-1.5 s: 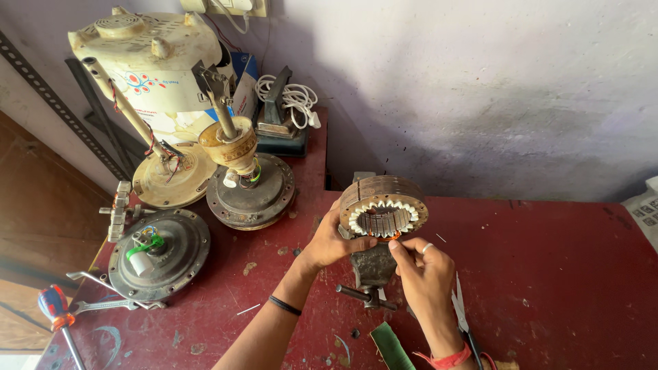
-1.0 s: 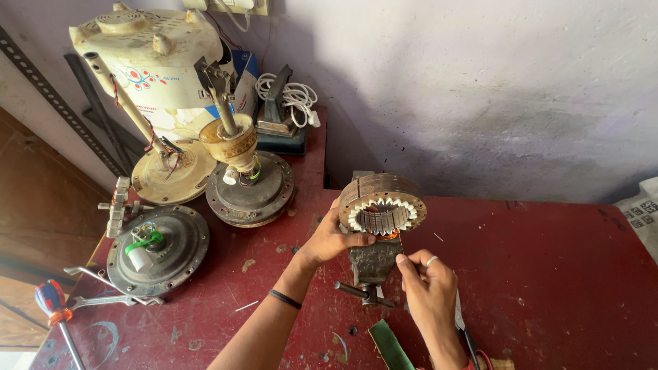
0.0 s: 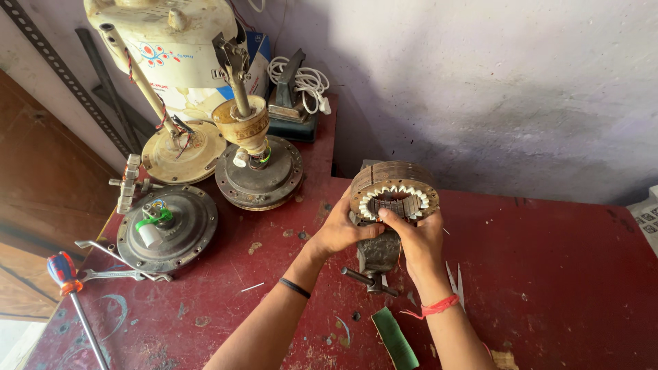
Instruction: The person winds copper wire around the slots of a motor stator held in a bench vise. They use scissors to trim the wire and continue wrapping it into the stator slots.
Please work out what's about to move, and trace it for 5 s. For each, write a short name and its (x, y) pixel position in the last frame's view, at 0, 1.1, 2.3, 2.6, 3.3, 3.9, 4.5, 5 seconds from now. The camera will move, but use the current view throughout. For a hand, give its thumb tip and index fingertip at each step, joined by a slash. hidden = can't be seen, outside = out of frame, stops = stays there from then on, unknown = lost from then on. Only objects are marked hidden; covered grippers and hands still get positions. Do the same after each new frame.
thin copper wire: (399, 262) (402, 222) (405, 226) (413, 245) (404, 258) (404, 230) (403, 227) (405, 222)
left hand: (382, 231)/(378, 180) (384, 232)/(377, 187) (381, 230)/(377, 183) (382, 229)/(376, 179) (383, 230)/(384, 195) (384, 234)/(380, 185) (383, 228)/(378, 194) (384, 230)/(379, 196)
right hand: (382, 212)/(399, 187) (400, 226)/(405, 192) (404, 234)/(416, 201) (418, 269)/(417, 268) outside/(419, 362) (407, 237)/(415, 233) (404, 230)/(409, 228) (407, 225)/(406, 224)

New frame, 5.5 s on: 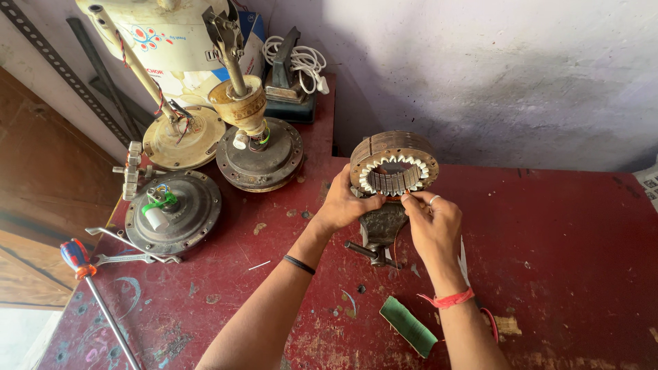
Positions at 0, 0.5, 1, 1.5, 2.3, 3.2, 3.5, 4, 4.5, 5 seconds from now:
thin copper wire: (399, 200) (408, 223) (404, 264) (402, 199) (403, 198) (398, 201) (395, 197) (394, 194) (394, 198) (399, 197)
left hand: (384, 200)/(375, 169) (383, 199)/(373, 169) (384, 201)/(374, 170) (382, 199)/(375, 168) (383, 199)/(374, 169) (383, 201)/(376, 164) (382, 200)/(375, 162) (381, 204)/(378, 161) (381, 209)/(388, 158) (382, 204)/(385, 156)
right hand: (405, 196)/(407, 196) (410, 246)/(408, 245) (398, 354)/(399, 354) outside outside/(460, 355) (399, 210)/(406, 210) (392, 205)/(399, 203) (394, 197)/(401, 193) (395, 201)/(401, 195) (399, 202)/(405, 197)

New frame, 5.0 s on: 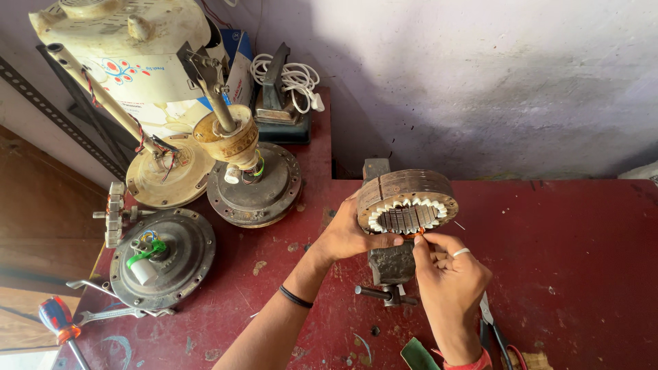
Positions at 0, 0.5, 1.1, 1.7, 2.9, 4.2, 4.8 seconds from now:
thin copper wire: (418, 233) (421, 240) (424, 250) (423, 234) (430, 257) (419, 282) (423, 322)
left hand: (402, 245)/(400, 188) (404, 246)/(400, 191) (405, 232)/(398, 199) (401, 237)/(398, 203) (405, 239)/(399, 205) (407, 246)/(396, 201) (428, 298)/(437, 273)
right hand: (419, 240)/(426, 233) (420, 244)/(459, 208) (420, 228)/(425, 185) (427, 234)/(425, 199) (430, 278)/(434, 264) (416, 342)/(414, 340) outside/(427, 356)

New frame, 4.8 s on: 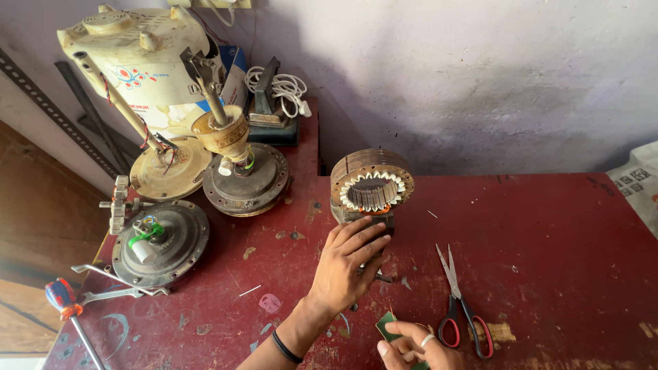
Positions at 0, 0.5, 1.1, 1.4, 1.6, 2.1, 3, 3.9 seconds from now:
thin copper wire: (389, 293) (395, 316) (400, 289) (395, 299) (389, 298) (384, 296) (373, 269) (374, 251)
left hand: (383, 258)/(388, 235) (392, 255)/(391, 241) (367, 234)/(353, 226) (304, 170)/(324, 178) (324, 145)/(355, 170) (348, 147)/(376, 172) (331, 171)/(353, 179) (365, 222)/(361, 179)
right hand: (382, 340)/(392, 323) (405, 310)/(403, 301) (400, 215)/(401, 215) (392, 206)/(397, 205) (390, 203)/(394, 204) (386, 200)/(390, 200) (371, 231)/(375, 222) (372, 257)/(371, 258)

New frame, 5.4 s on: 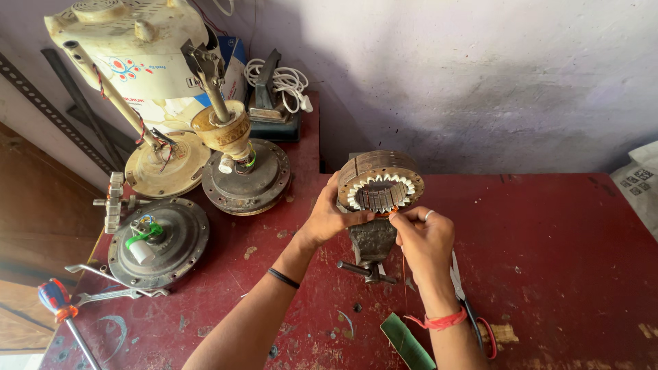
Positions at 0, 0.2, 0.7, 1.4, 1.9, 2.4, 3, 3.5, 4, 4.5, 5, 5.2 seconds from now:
thin copper wire: (404, 272) (402, 274) (408, 276) (385, 214) (371, 239) (384, 217) (392, 215) (377, 214) (382, 217) (385, 214) (377, 237) (375, 247)
left hand: (375, 218)/(366, 171) (375, 214)/(366, 170) (373, 217)/(372, 176) (374, 229)/(345, 221) (366, 254)/(369, 242) (320, 182)/(344, 175) (334, 139)/(374, 168) (355, 137)/(383, 171) (366, 143)/(381, 170) (354, 163)/(372, 173) (363, 179)/(374, 178) (368, 183)/(375, 177)
right hand: (393, 215)/(394, 221) (391, 213)/(393, 218) (395, 212)/(399, 220) (400, 215)/(409, 209) (378, 231)/(382, 222) (396, 216)/(399, 209) (403, 215)/(406, 207) (385, 229)/(383, 213) (387, 233)/(386, 221) (388, 218)/(392, 211) (394, 211)/(401, 209) (390, 212)/(422, 195)

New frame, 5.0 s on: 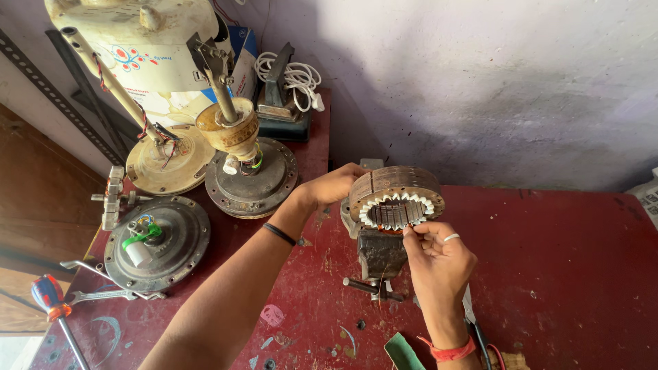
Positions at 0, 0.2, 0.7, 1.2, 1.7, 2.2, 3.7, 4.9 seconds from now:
thin copper wire: (389, 257) (386, 268) (385, 265) (387, 264) (390, 269) (388, 278) (407, 234) (404, 240)
left hand: (375, 192)/(386, 190) (381, 197)/(387, 190) (385, 193)/(386, 192) (335, 187)/(342, 180) (406, 272)/(390, 269) (400, 242)/(356, 176) (387, 244)/(387, 193) (386, 243)/(384, 194)
right hand: (409, 230)/(416, 228) (403, 231)/(440, 215) (397, 233)/(408, 188) (398, 235)/(398, 198) (402, 241)/(400, 207) (403, 239)/(400, 204) (406, 242)/(413, 240) (401, 269)/(423, 251)

